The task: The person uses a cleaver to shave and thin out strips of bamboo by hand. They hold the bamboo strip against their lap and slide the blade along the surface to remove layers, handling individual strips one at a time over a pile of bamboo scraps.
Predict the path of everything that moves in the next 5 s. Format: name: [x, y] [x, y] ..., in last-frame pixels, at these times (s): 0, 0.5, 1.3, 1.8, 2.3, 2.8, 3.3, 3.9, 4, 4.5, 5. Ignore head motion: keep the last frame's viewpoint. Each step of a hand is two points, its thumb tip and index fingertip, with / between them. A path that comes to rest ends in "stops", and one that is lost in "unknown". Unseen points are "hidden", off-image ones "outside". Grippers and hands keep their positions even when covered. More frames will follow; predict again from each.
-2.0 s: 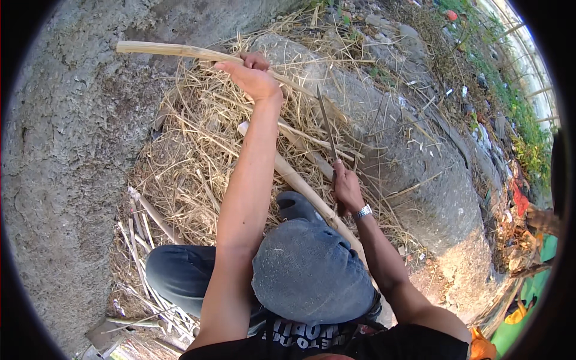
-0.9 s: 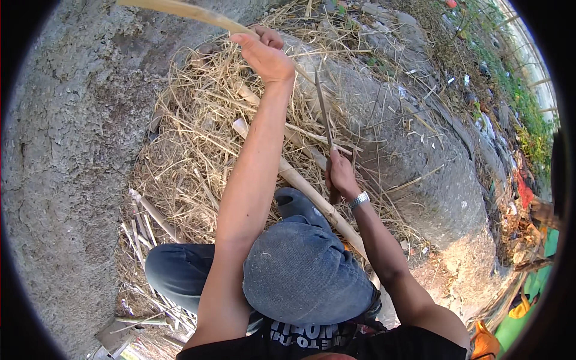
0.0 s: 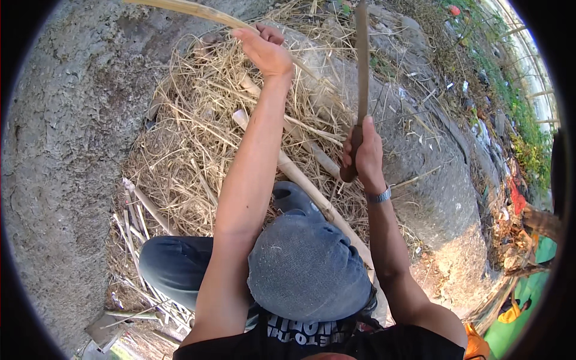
thin bamboo strip: [254, 31] [259, 33] [258, 33] [257, 38] [274, 35] [280, 35] [287, 37] [285, 38] [283, 33] [287, 37] [267, 40]
long cleaver with wooden handle: [363, 94] [346, 124] [345, 126] [367, 101] [338, 127] [335, 126] [343, 122] [337, 131] [345, 125] [346, 128] [341, 133]
left hand: [226, 34]/[264, 37] [227, 34]/[262, 32] [229, 25]/[261, 29] [237, 25]/[263, 39] [261, 23]/[278, 41] [263, 22]/[281, 40] [276, 21]/[289, 39] [279, 24]/[292, 41] [278, 24]/[292, 43] [275, 23]/[296, 41] [267, 29]/[283, 46]
right hand: [364, 117]/[347, 139] [355, 126]/[344, 147] [356, 137]/[344, 159] [368, 126]/[349, 150] [346, 134]/[339, 156] [345, 137]/[340, 157] [348, 134]/[339, 154] [345, 138]/[340, 159] [354, 132]/[347, 157] [352, 135]/[347, 157] [354, 141]/[349, 160]

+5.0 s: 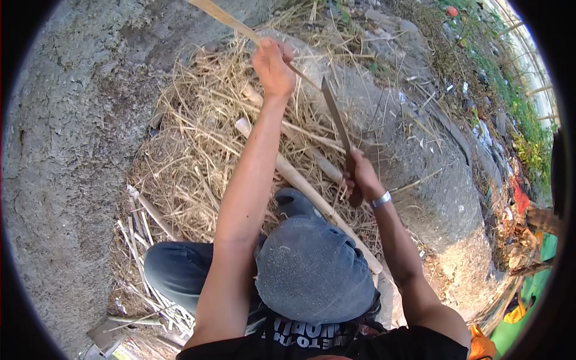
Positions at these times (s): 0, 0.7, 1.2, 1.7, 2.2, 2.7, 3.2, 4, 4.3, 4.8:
thin bamboo strip: [268, 48] [266, 44] [258, 47] [271, 44] [275, 40] [280, 40] [268, 46] [262, 56] [263, 48] [279, 40]
long cleaver with wooden handle: [344, 138] [364, 110] [357, 108] [370, 106] [356, 117] [354, 116] [349, 128] [347, 140] [349, 130] [353, 119]
left hand: [267, 36]/[284, 53] [256, 37]/[277, 54] [252, 40]/[273, 58] [262, 31]/[284, 48] [279, 19]/[282, 49] [293, 21]/[287, 47] [289, 32]/[272, 54] [281, 36]/[264, 59] [240, 35]/[267, 49] [275, 27]/[283, 31]
right hand: [357, 146]/[352, 165] [370, 131]/[359, 154] [360, 136]/[355, 159] [378, 127]/[368, 154] [364, 137]/[356, 164] [360, 141]/[354, 166] [358, 138]/[355, 162] [352, 143]/[350, 168] [359, 144]/[354, 170] [357, 138]/[351, 162]

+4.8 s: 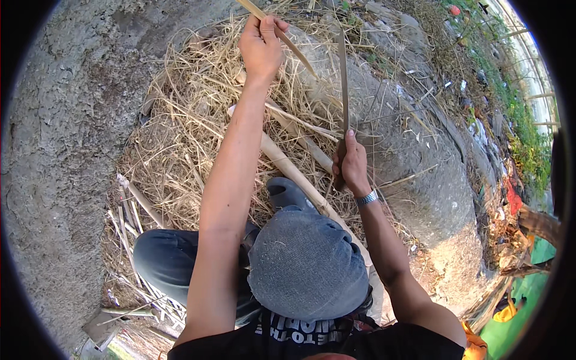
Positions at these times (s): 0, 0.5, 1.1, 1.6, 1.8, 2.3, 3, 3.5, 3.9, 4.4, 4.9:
thin bamboo strip: [273, 27] [278, 26] [283, 25] [279, 27] [265, 31] [256, 37] [262, 32] [109, 124] [189, 352] [216, 318] [204, 307]
long cleaver with wooden handle: [346, 110] [336, 132] [337, 125] [344, 112] [335, 131] [339, 126] [345, 110] [394, 101] [229, 355] [164, 282] [158, 288]
left hand: [268, 14]/[276, 18] [273, 15]/[279, 20] [291, 16]/[277, 15] [292, 13]/[282, 18] [278, 17]/[271, 22] [270, 26]/[273, 39] [275, 21]/[279, 34] [75, 151]/[95, 136] [175, 359]/[179, 356] [232, 324]/[218, 324] [209, 321]/[229, 324]
right hand: [349, 130]/[342, 154] [344, 138]/[338, 160] [345, 140]/[339, 164] [346, 136]/[339, 160] [342, 136]/[339, 159] [347, 134]/[343, 158] [350, 132]/[341, 156] [362, 139]/[371, 150] [202, 328]/[219, 320] [197, 305]/[193, 300] [206, 305]/[224, 283]

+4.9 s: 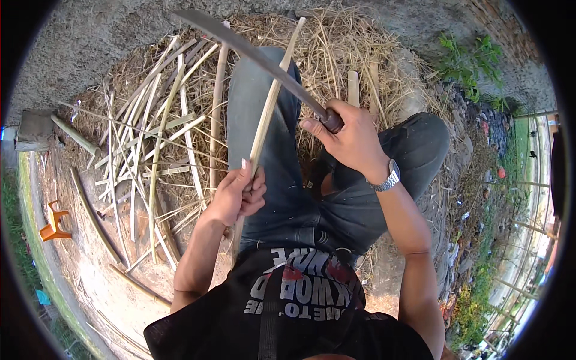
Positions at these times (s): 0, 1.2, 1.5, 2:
thin bamboo strip: [261, 135] [271, 153] [270, 126] [270, 140]
long cleaver with wooden handle: [275, 70] [399, 5] [392, 34] [276, 50]
left hand: [246, 154]/[252, 178] [249, 179]/[251, 205] [246, 157]/[259, 176] [252, 165]/[257, 186]
right hand: [303, 122]/[335, 124] [389, 2]/[390, 22] [377, 39]/[382, 39] [330, 77]/[336, 69]

